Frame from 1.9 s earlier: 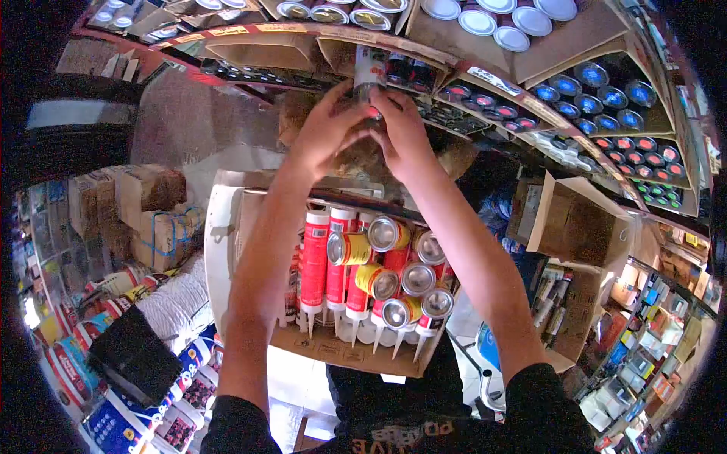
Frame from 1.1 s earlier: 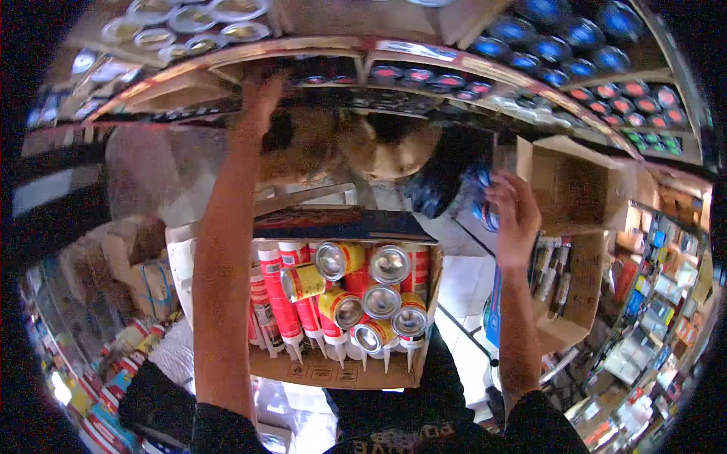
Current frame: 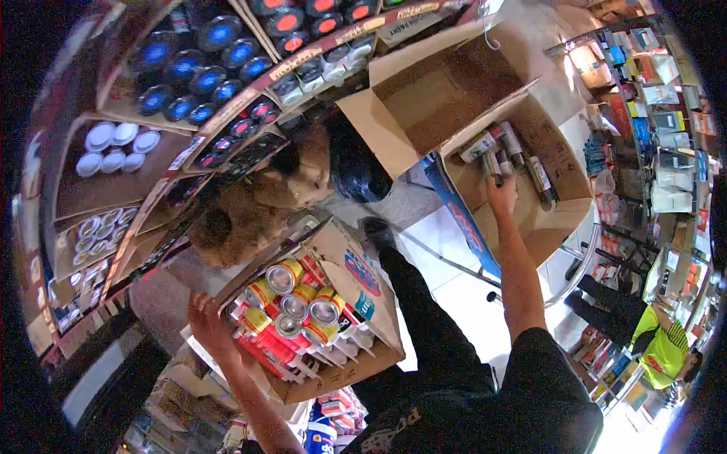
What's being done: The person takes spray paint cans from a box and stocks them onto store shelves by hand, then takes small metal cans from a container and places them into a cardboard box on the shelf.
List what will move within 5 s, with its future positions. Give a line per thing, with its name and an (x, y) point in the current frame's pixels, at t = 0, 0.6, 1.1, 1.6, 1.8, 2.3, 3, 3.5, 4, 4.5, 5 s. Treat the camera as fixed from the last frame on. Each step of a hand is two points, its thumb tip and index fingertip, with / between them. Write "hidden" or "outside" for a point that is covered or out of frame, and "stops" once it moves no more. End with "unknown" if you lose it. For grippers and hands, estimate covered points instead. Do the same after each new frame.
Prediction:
spray paint can with dark cap: (492, 168) (459, 220) outside outside outside outside outside outside outside (213, 394) (176, 321)
left hand: (210, 303)/(194, 293) (226, 370)/(209, 350) outside outside outside outside outside outside outside (248, 422)/(193, 392) (206, 360)/(188, 333)
right hand: (488, 178)/(506, 174) (496, 252)/(499, 224) outside unknown

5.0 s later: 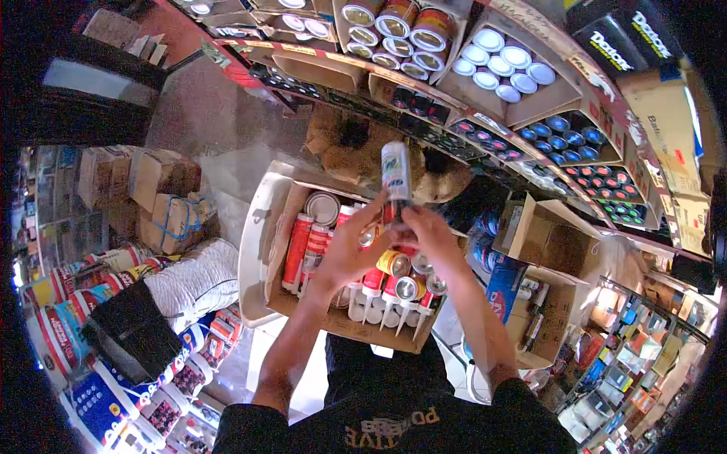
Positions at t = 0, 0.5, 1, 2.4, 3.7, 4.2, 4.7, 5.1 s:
spray paint can with dark cap: (396, 182) (392, 100) hidden hidden hidden hidden hidden hidden
spray paint can with dark cap: (522, 294) (522, 294) (522, 294) (522, 294) (530, 283) (413, 217) (385, 194) (415, 123)
left hand: (393, 235)/(384, 197) (393, 131)/(391, 104) (383, 119)/(384, 110) (399, 95)/(372, 75) (419, 224)/(420, 189) (388, 246)/(391, 230) (374, 211)/(370, 198) (407, 141)/(407, 130)
right hand: (406, 209)/(397, 215) (388, 102)/(395, 108) (424, 149)/(427, 140) (525, 301)/(536, 304) (550, 300)/(550, 284) (435, 195)/(423, 198) (399, 187)/(395, 179) (418, 151)/(418, 148)

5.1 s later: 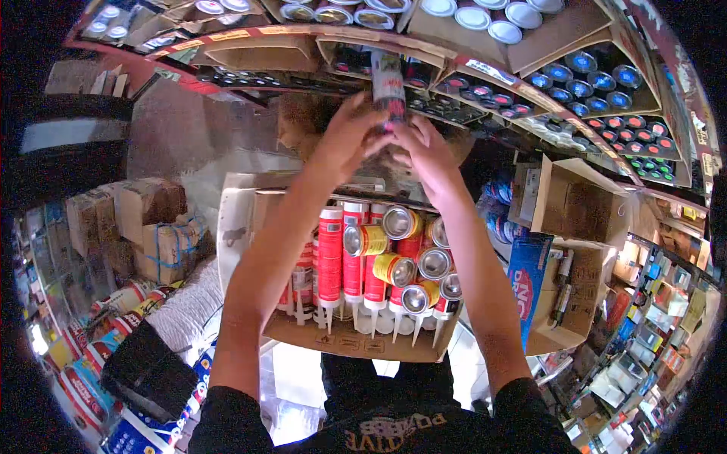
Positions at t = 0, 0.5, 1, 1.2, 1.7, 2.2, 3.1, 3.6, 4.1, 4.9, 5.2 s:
spray paint can with dark cap: (556, 253) (556, 253) (556, 253) (556, 253) (554, 253) (550, 254) (566, 281) (483, 252) (385, 163) hidden hidden
left hand: (382, 112)/(381, 98) (427, 70)/(420, 59) (423, 67)/(418, 62) (429, 67)/(425, 62) (422, 64)/(414, 63) (406, 66)/(397, 62) (499, 236)/(504, 206) (455, 289)/(463, 236) (374, 188)/(363, 161) (403, 56)/(389, 44) (401, 43)/(384, 34)
right hand: (399, 122)/(401, 119) (509, 183)/(511, 162) (578, 279)/(581, 277) (566, 277)/(579, 276) (551, 251)/(564, 249) (545, 250)/(559, 254) (540, 299)/(560, 269) (470, 273)/(493, 230) (415, 175)/(435, 132) (550, 221)/(557, 208) (580, 275)/(585, 269)

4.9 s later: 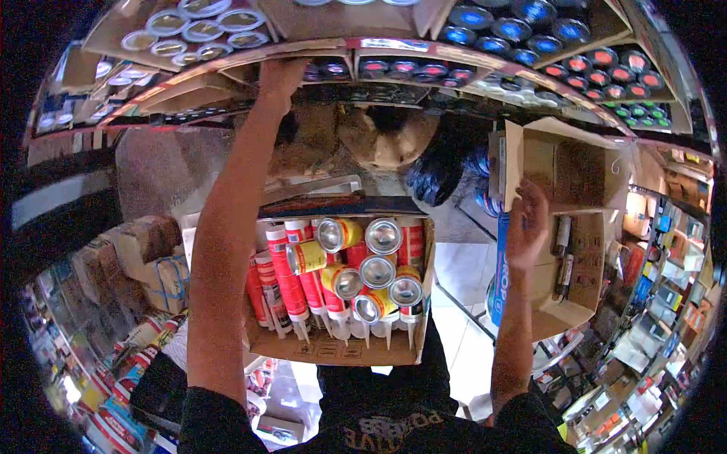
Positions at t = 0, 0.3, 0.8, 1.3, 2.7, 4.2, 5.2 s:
spray paint can with dark cap: (565, 276) (565, 273) (565, 268) (558, 269) (315, 176) hidden hidden
left hand: (309, 58)/(298, 48) (306, 44)/(291, 39) (296, 64)/(283, 54) (283, 114)/(270, 97) (307, 192)/(276, 156) (282, 57)/(274, 48) (248, 119)/(234, 106)
right hand: (516, 201)/(522, 184) (572, 252)/(578, 244) (562, 277)/(577, 275) (549, 278)/(560, 283) (310, 256)/(337, 209) (560, 242)/(565, 247) (568, 245)/(555, 243)

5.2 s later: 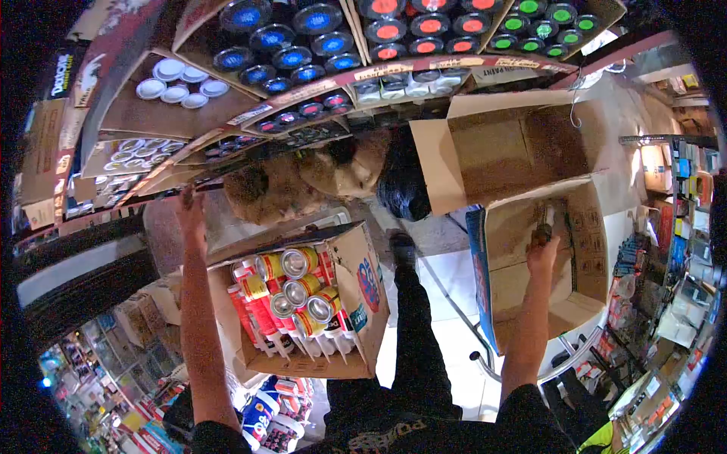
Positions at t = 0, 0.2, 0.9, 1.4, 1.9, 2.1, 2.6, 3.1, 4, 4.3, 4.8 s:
spray paint can with dark cap: (545, 224) (554, 238) (319, 186) (233, 150) (232, 149) (233, 145) hidden hidden hidden hidden hidden
small yellow metal can: (252, 287) (252, 287) (252, 287) (252, 287) (252, 287) (252, 287) (252, 287) (252, 287) (229, 380) (247, 432) (223, 420)
left hand: (198, 194)/(190, 185) (201, 218)/(195, 207) (191, 239)/(196, 230) (183, 203)/(186, 186) (188, 182)/(190, 173) (192, 207)/(191, 195) (196, 324)/(194, 316) (226, 328)/(212, 310) (235, 397)/(217, 381) (252, 446)/(235, 433) (222, 437)/(207, 429)
right hand: (555, 230)/(542, 230) (564, 256)/(550, 249) (274, 237)/(285, 216) (195, 187)/(203, 180) (205, 181)/(204, 166) (202, 176)/(200, 159) (193, 230)/(196, 216) (270, 341)/(263, 327) (315, 439)/(316, 432) (280, 450)/(273, 443) (224, 426)/(223, 411)

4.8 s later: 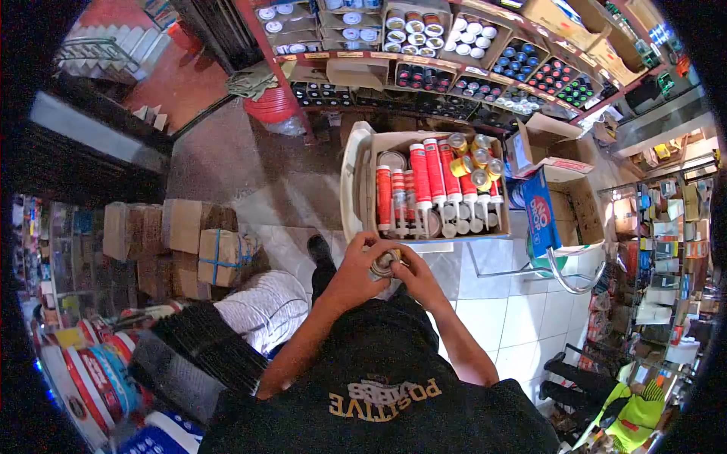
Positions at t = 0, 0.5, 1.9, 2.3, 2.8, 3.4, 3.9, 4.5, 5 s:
small yellow metal can: (384, 262) (294, 199) (250, 67) (245, 22) outside outside outside hidden hidden
left hand: (389, 280)/(395, 245) (275, 201)/(287, 178) (236, 60)/(240, 55) (232, 17)/(239, 13) outside outside outside outside outside
right hand: (391, 265)/(391, 247) (296, 201)/(303, 188) (247, 69)/(258, 52) (233, 22)/(243, 1) outside outside outside (397, 140)/(403, 141) (458, 154)/(473, 156)

